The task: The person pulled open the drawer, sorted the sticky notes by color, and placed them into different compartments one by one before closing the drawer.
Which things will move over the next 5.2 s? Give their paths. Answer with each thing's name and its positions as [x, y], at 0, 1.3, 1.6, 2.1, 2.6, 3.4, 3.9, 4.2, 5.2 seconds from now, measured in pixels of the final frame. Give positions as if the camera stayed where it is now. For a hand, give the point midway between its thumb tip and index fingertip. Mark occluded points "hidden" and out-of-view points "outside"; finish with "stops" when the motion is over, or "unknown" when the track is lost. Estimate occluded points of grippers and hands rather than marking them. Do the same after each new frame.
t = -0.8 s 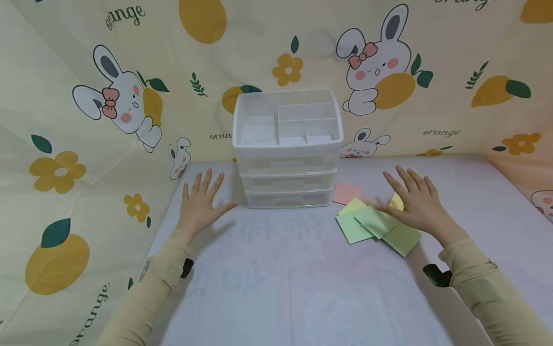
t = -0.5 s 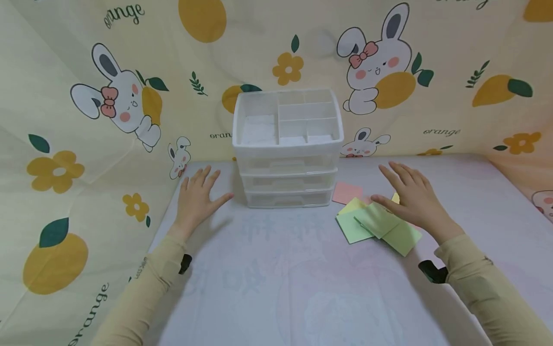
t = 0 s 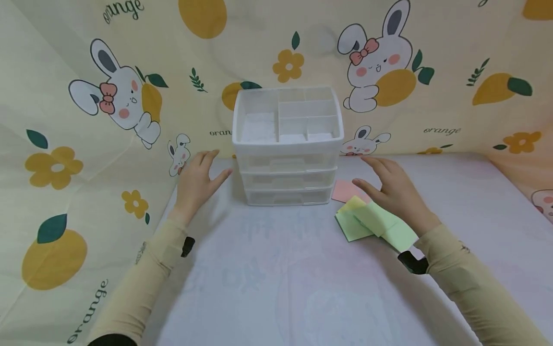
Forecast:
clear plastic drawer: [288, 162] [288, 162] [288, 163] [287, 167] [287, 173] [287, 182] stops
left hand: [230, 161] [251, 129] stops
right hand: [363, 170] [293, 166] [293, 165] [293, 170] [294, 181] [296, 196] [297, 206] [313, 213] [372, 210]

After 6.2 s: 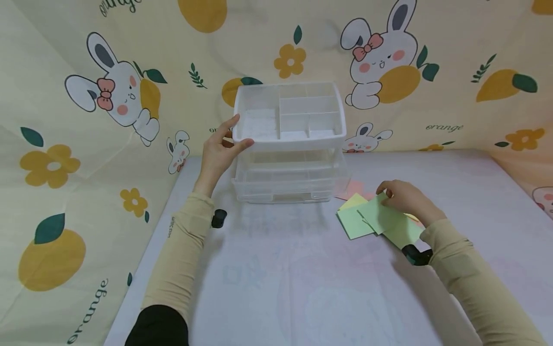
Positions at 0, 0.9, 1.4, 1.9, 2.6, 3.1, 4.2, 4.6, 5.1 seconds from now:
green sticky note: [379, 213] [387, 163] [357, 128] [286, 140] [269, 168] [264, 176] [259, 179] stops
right hand: [384, 198] [405, 145] [384, 118] [311, 130] [286, 154] [281, 161] [277, 175] [275, 171] [303, 153]

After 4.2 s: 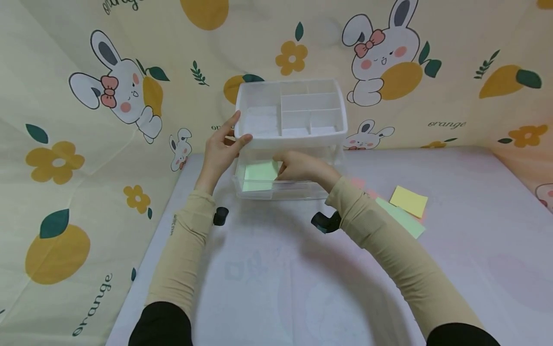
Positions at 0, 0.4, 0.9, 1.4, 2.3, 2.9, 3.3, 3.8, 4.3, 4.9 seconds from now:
green sticky note: [410, 225] [410, 225] [410, 225] [410, 225] [410, 225] [398, 225] [403, 229] [403, 214] [406, 174] [379, 139]
right hand: [278, 173] [276, 168] [305, 150] [357, 150] [399, 211] [403, 218] [409, 217] [414, 200] [433, 164] [409, 128]

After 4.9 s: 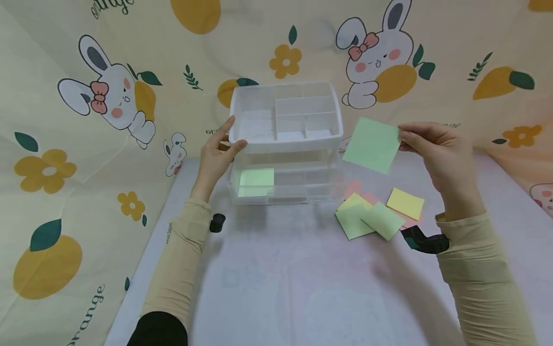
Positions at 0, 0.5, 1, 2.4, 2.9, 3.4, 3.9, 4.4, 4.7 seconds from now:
green sticky note: [372, 145] [315, 153] [292, 169] [291, 178] stops
right hand: [404, 131] [340, 139] [311, 154] [305, 164] [313, 158] [353, 157] [376, 189] [380, 209] [381, 210]

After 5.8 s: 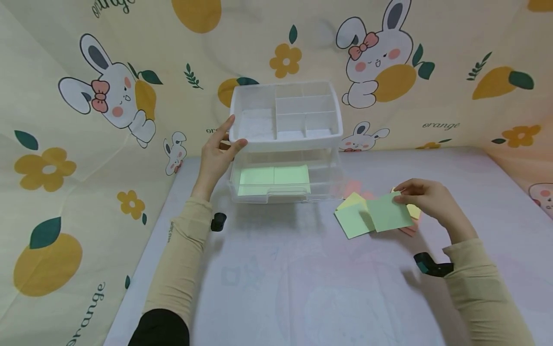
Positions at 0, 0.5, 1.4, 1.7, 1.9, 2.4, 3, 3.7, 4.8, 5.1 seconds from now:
green sticky note: [390, 212] [390, 183] [333, 141] [316, 151] [315, 157] [315, 172] [317, 175] [317, 178] stops
right hand: [399, 194] [410, 167] [363, 129] [340, 137] [334, 142] [326, 154] [331, 159] [330, 160] [361, 174] [364, 190]

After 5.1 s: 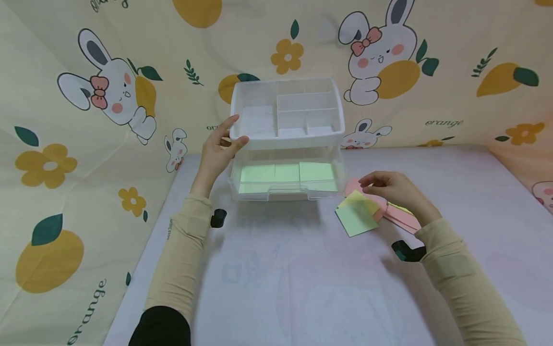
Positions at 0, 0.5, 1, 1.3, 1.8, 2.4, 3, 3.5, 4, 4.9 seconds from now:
green sticky note: [356, 218] [356, 218] [357, 218] [359, 218] [360, 216] [367, 209] [387, 178] [376, 148] [328, 142] [288, 171]
right hand: [366, 187] [364, 205] [367, 209] [372, 211] [377, 210] [382, 194] [410, 161] [408, 135] [360, 132] [309, 157]

